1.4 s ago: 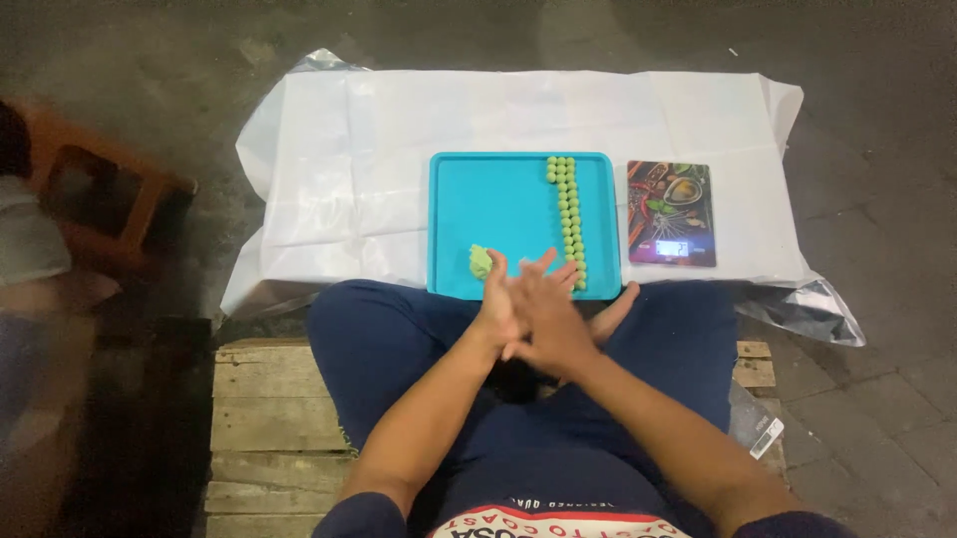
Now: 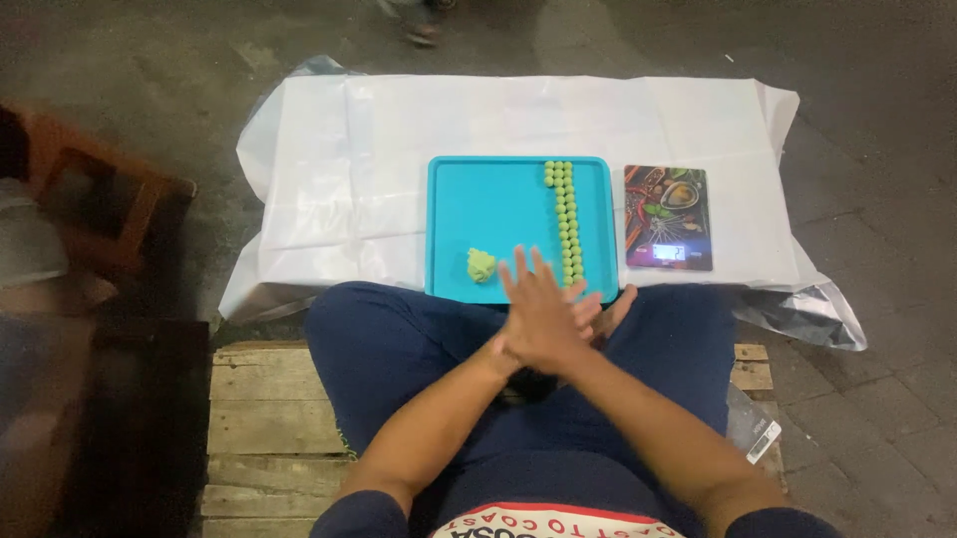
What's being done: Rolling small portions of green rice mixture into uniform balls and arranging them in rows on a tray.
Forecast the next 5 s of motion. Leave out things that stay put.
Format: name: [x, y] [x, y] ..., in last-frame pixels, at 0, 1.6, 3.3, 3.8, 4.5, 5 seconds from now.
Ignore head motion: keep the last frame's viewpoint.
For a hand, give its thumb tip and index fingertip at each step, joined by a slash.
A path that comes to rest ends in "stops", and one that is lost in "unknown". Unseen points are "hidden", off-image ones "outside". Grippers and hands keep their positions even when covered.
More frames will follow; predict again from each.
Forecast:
left hand: [505, 320]/[544, 249] [485, 321]/[530, 255] [499, 329]/[513, 253] [498, 334]/[518, 245] [468, 350]/[492, 265] [495, 303]/[535, 257]
right hand: [494, 346]/[506, 263] [496, 348]/[500, 267] [503, 332]/[521, 253] [494, 351]/[507, 264] [484, 362]/[491, 278] [493, 338]/[508, 250]

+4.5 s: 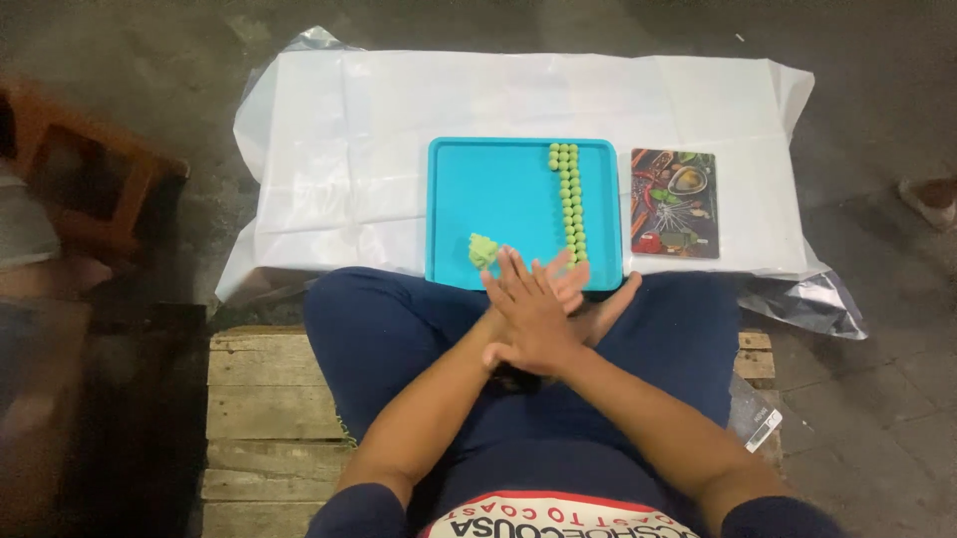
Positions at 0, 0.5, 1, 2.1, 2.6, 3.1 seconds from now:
left hand: [470, 339]/[495, 252] [499, 292]/[540, 245] [500, 324]/[531, 226] [520, 246]/[575, 259] [501, 308]/[531, 228] [521, 273]/[570, 260]
right hand: [486, 351]/[494, 266] [496, 327]/[512, 237] [500, 339]/[513, 250] [492, 328]/[510, 241] [515, 303]/[530, 231] [511, 292]/[533, 224]

